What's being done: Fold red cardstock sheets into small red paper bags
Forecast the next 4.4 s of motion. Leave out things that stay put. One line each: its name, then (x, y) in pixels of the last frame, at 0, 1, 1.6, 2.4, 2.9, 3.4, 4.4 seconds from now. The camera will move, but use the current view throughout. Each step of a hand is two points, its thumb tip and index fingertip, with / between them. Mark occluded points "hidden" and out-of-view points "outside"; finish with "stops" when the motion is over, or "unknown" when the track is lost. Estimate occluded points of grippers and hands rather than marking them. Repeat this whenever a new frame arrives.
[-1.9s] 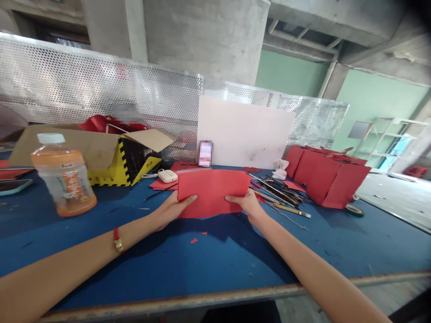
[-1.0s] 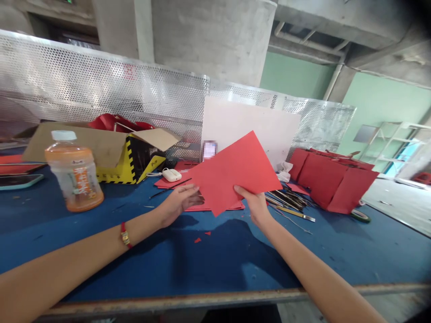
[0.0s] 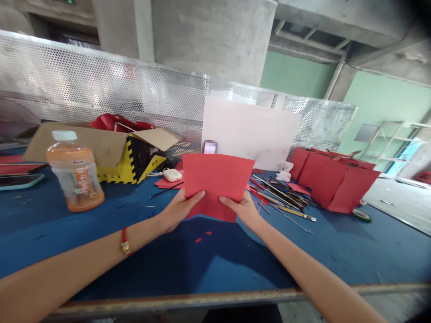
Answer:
stack of red cardstock sheets: (216, 187) (216, 185) (215, 186) (222, 244) (211, 246) (212, 242) (210, 231)
left hand: (206, 189)/(208, 179) (207, 193)/(211, 186) (207, 194)/(211, 186) (182, 239)/(200, 229) unknown
right hand: (221, 198)/(220, 191) (220, 202)/(220, 191) (219, 206)/(219, 190) (247, 202)/(238, 210) (239, 222)/(233, 203) (240, 225)/(229, 205) (276, 190)/(273, 191)

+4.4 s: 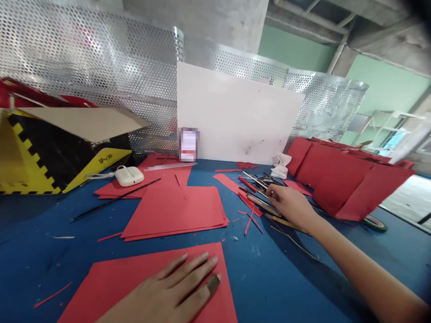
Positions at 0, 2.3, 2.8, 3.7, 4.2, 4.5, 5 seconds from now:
stack of red cardstock sheets: (156, 292) (145, 299) stops
thin pale wooden stick: (264, 186) (145, 260) (160, 255) (151, 259) stops
right hand: (271, 199)/(268, 199) (169, 252)/(170, 257) (201, 243)/(196, 246) (199, 247)/(199, 251) (204, 244)/(205, 248) stops

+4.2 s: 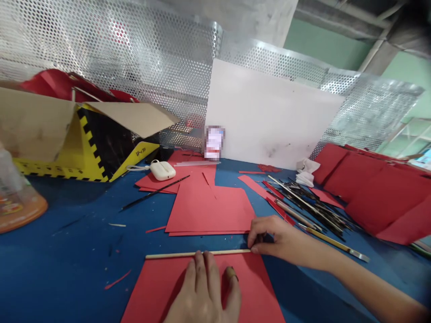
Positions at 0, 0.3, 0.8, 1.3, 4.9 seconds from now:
thin pale wooden stick: (199, 254) (198, 254) (198, 256) (196, 258) (192, 320)
right hand: (250, 248)/(250, 251) (249, 249)/(249, 253) (250, 249)/(249, 253) (249, 251)/(249, 252) (267, 310)/(266, 298)

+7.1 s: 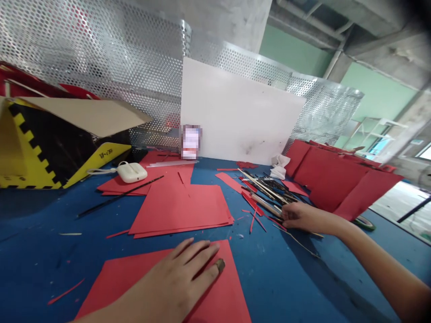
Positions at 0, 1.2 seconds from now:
yellow-handled craft knife: (296, 226) (244, 240)
left hand: outside/(226, 267) (209, 311)/(228, 263)
right hand: (282, 221)/(285, 223) (264, 264)/(246, 257)

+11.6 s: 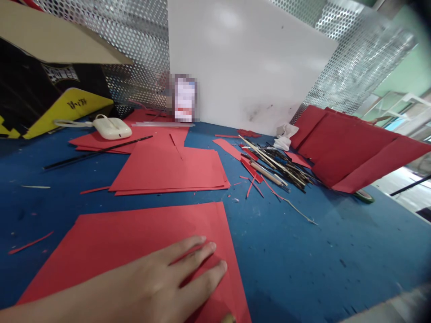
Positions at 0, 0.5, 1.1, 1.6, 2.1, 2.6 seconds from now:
stack of red cardstock sheets: (145, 260) (145, 260) (145, 260) (156, 253) (157, 252) (159, 250)

